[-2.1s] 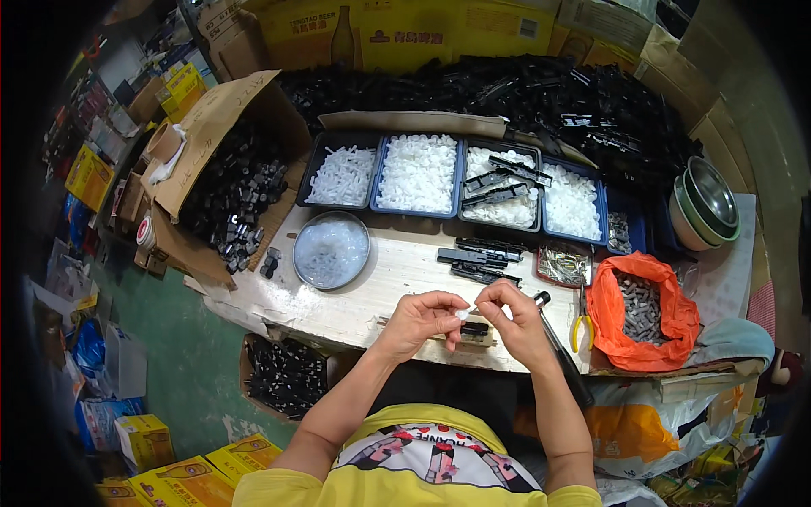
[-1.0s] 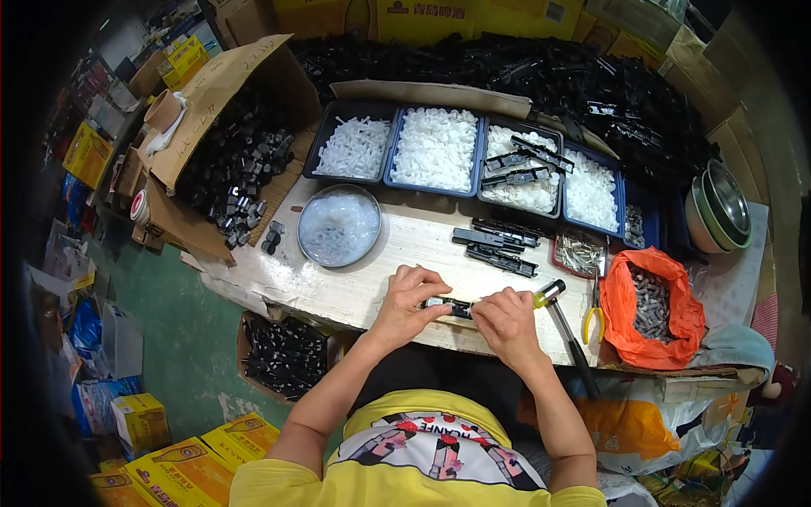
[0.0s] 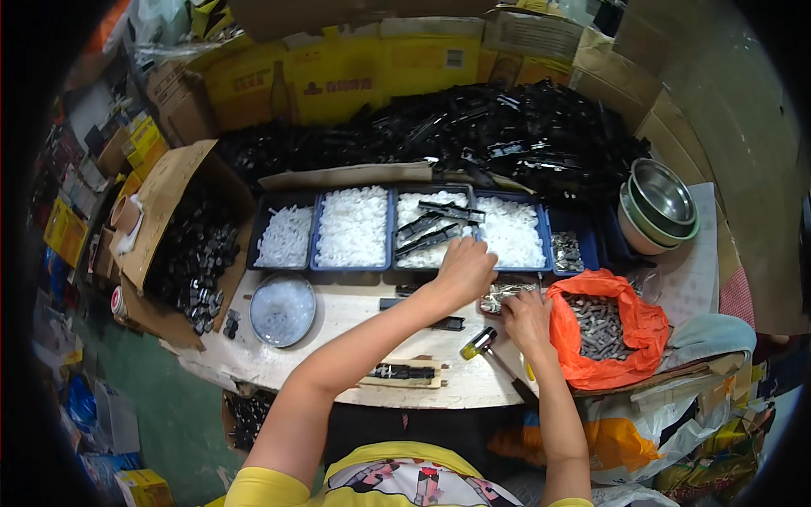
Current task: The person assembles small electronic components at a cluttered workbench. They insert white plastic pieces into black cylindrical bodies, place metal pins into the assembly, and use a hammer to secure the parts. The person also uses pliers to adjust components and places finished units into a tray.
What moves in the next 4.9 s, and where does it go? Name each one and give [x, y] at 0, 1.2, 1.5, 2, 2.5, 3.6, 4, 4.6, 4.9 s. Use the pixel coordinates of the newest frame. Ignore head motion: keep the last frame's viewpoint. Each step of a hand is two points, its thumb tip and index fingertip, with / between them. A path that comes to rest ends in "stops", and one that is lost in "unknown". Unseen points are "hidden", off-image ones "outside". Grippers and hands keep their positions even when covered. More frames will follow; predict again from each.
black plastic housing: [400, 371] [400, 371] [400, 371] [400, 371] [400, 371] [385, 380] [386, 375] [395, 378] [398, 375]
small white plastic piece: hidden [444, 348] [411, 369] [405, 379] [407, 374] [405, 368] hidden hidden hidden
thin metal pin: hidden [462, 337] [413, 363] [407, 373] [409, 367] hidden hidden hidden hidden
left hand: [491, 279]/[486, 268] [436, 346]/[439, 337] [407, 371]/[408, 366] [399, 382]/[408, 374] [400, 376]/[407, 370] [394, 370]/[393, 362] [395, 377]/[394, 372] [403, 376]/[401, 365] [403, 377]/[403, 369]
right hand: [504, 310]/[506, 306] [474, 338]/[470, 333] [431, 367]/[422, 363] [430, 373]/[412, 371] [431, 368]/[417, 365] [416, 375]/[414, 370] [410, 374]/[409, 372] [569, 313]/[568, 308] [608, 319]/[616, 307]

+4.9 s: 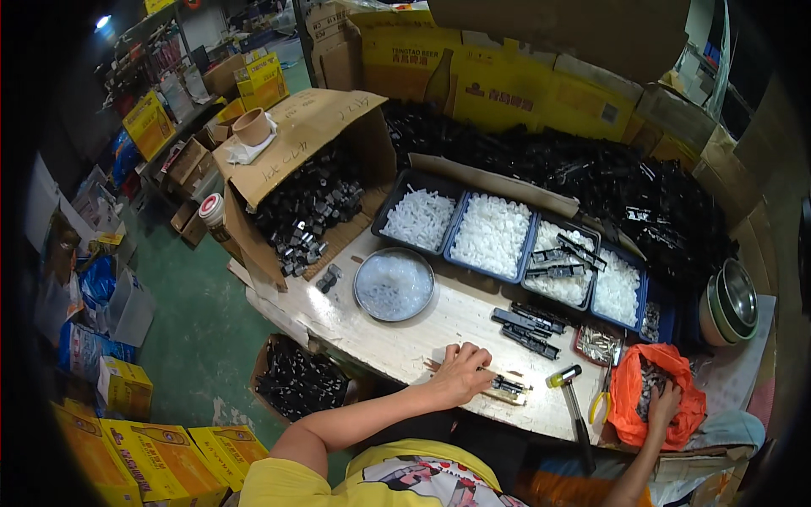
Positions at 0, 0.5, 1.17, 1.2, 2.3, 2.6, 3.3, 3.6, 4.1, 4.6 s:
white plastic rod: hidden hidden [417, 192] [421, 195] hidden hidden [377, 302] [466, 343] [479, 360] hidden
grey metal cylinder: hidden hidden hidden hidden hidden hidden [550, 376] [493, 363] [494, 369] [517, 390]
left hand: [486, 386]/[489, 378] [423, 204]/[420, 199] [418, 213]/[419, 211] [422, 219]/[423, 218] [367, 291]/[369, 287] [365, 287]/[369, 285] [370, 300]/[372, 298] [453, 336]/[456, 334] [475, 352]/[477, 351] [482, 377]/[487, 361]
right hand: [657, 393]/[667, 385] [658, 393]/[662, 385] [659, 396]/[663, 393] [658, 396]/[663, 393] [646, 386]/[650, 374] [640, 388]/[644, 377] [553, 384]/[554, 376] [501, 372]/[503, 365] [504, 381]/[508, 372] [529, 393]/[528, 393]

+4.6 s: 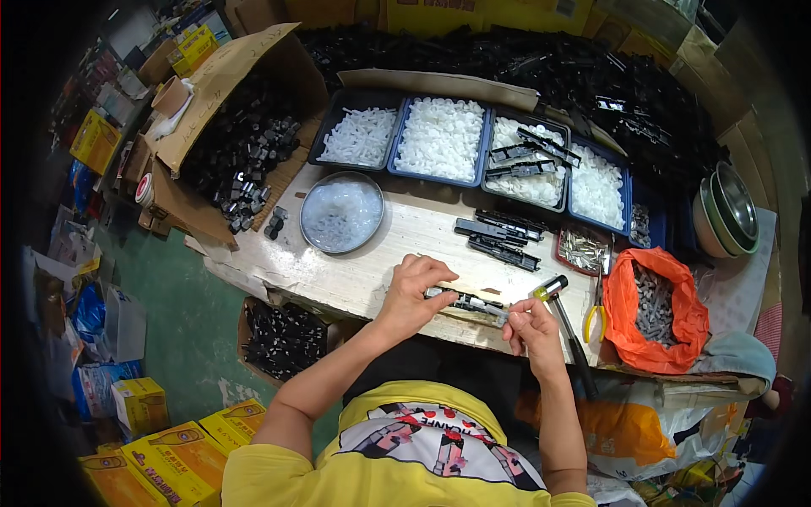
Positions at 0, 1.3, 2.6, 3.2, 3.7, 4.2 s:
yellow-faced mallet with black handle: [570, 332] [570, 332] [570, 332] [570, 332] [564, 317] [533, 338]
black plastic cover strip: [521, 170] [521, 170] [494, 268] [482, 304] [484, 304] [476, 304]
left hand: [453, 300]/[456, 281] [456, 307]/[458, 307] [477, 290]/[482, 258] [443, 306]/[458, 292] [441, 305]/[463, 298] [427, 303]/[463, 296]
right hand: [511, 313]/[510, 313] [495, 307]/[505, 309] [492, 278]/[497, 254] [542, 298]/[541, 291] [565, 314]/[570, 304] [529, 329]/[533, 317]

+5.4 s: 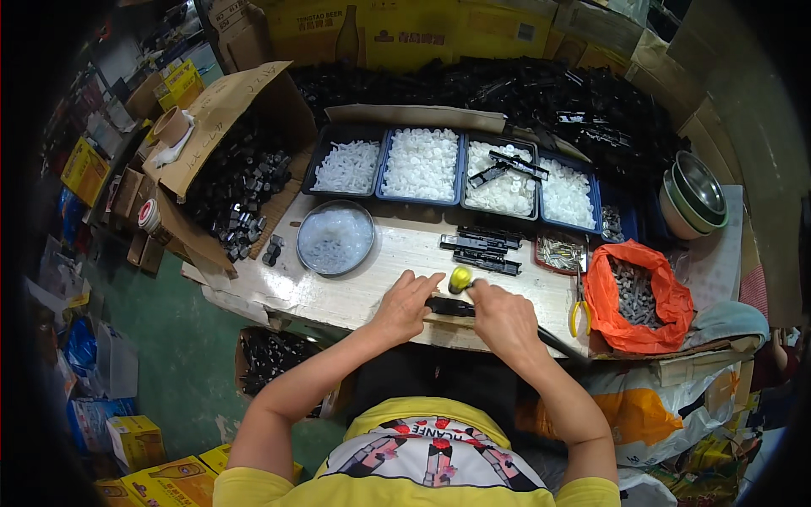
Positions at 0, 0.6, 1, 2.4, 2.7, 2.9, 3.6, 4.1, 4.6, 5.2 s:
yellow-faced mallet with black handle: [512, 317] [488, 320] [481, 334] [548, 322] stops
yellow-handled pliers: [580, 308] [580, 308] [580, 308] [573, 306] [567, 317] [514, 351] [506, 383] [499, 393] [507, 381] [493, 365]
black plastic housing: [450, 307] [428, 299] [428, 299] [485, 333] [485, 380] [508, 427] [521, 444] [513, 438] [491, 384] [459, 354]
black plastic cover strip: [450, 304] [428, 296] [428, 296] [485, 333] [485, 381] [508, 427] [522, 444] [513, 438] [491, 384] [459, 354]
left hand: [426, 312]/[443, 275] [395, 327]/[384, 282] [382, 323]/[375, 275] [455, 293]/[461, 300] [460, 336]/[460, 324] [468, 348]/[483, 341] [485, 365]/[487, 367] [475, 370]/[484, 356] [480, 365]/[485, 348] [465, 350]/[470, 335]
right hand: [473, 295]/[483, 295] [439, 306]/[454, 305] [438, 318]/[446, 309] [571, 308]/[580, 305] [553, 313]/[564, 308] [505, 351]/[515, 351] [492, 388]/[499, 388] [489, 398]/[495, 400] [501, 392]/[508, 378] [490, 378]/[496, 367]

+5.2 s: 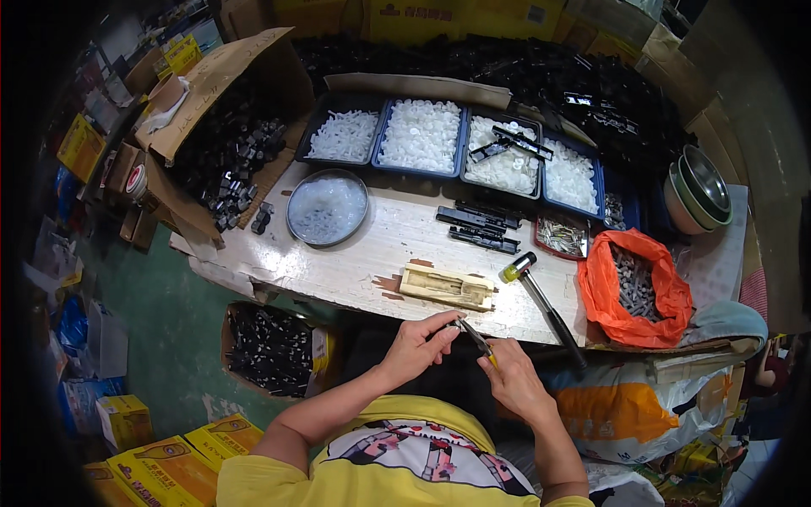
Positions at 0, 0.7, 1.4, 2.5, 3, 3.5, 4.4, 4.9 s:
yellow-handled pliers: [485, 349] [442, 360] [451, 370] [533, 329] [569, 279] [570, 281] stops
black plastic housing: [450, 332] [379, 364] [287, 336] hidden hidden hidden hidden hidden
black plastic cover strip: [450, 332] [379, 364] [287, 336] hidden hidden hidden hidden hidden
black plastic housing: [483, 240] [483, 240] [483, 240] [483, 240] [483, 240] [483, 240] [462, 250] [474, 256]
small dark grey block: [258, 227] [258, 227] [258, 227] [258, 227] [258, 227] [257, 232] [263, 258] [322, 265]
left hand: [455, 332]/[462, 316] [385, 363]/[391, 363] [299, 339]/[285, 339] [303, 333]/[305, 323] [262, 312]/[257, 301] [264, 241]/[257, 230] [264, 259]/[265, 255] [310, 262]/[316, 257]
right hand: [481, 362]/[488, 351] [450, 375]/[458, 361] [460, 384]/[467, 375] [516, 342]/[529, 340] [554, 288]/[569, 286] [549, 263]/[553, 261] [475, 262]/[467, 257] [465, 247]/[481, 236]

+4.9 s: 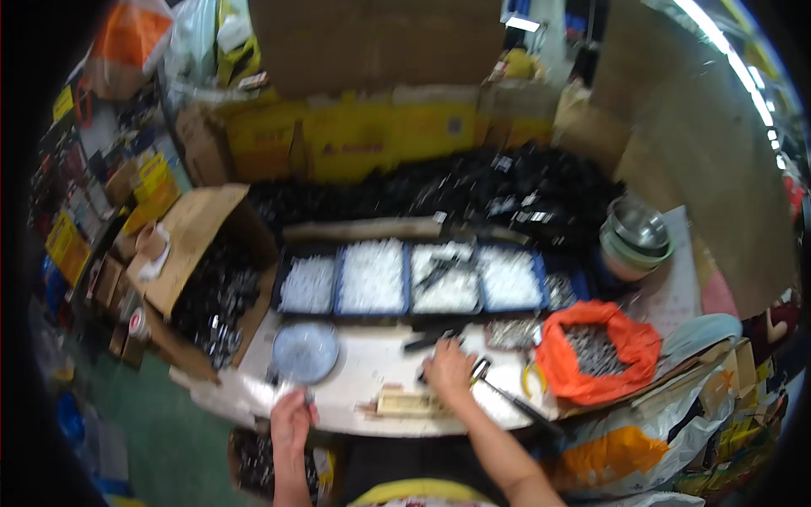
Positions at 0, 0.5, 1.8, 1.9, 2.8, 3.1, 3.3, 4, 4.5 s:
black plastic housing: [437, 368] [450, 371] [404, 401] [404, 401] [417, 402] stops
small dark grey block: [308, 398] [337, 405] hidden hidden [390, 401] [390, 401] [390, 401] [390, 401] hidden
small white plastic piece: hidden hidden hidden hidden hidden hidden hidden [380, 304] [407, 401]
left hand: [297, 396]/[302, 391] [329, 403]/[331, 396] [396, 399]/[391, 392] [395, 398]/[390, 392] [376, 297]/[368, 295] [374, 273]/[365, 268] [371, 275]/[364, 273] [376, 308]/[376, 301] [407, 407]/[404, 390]
right hand: [428, 361]/[441, 348] [454, 383]/[456, 374] [435, 415]/[417, 408] [434, 415]/[417, 408] [505, 391]/[509, 387] [515, 380]/[519, 377] [511, 342]/[518, 340] [506, 336]/[506, 333] [423, 398]/[421, 396]

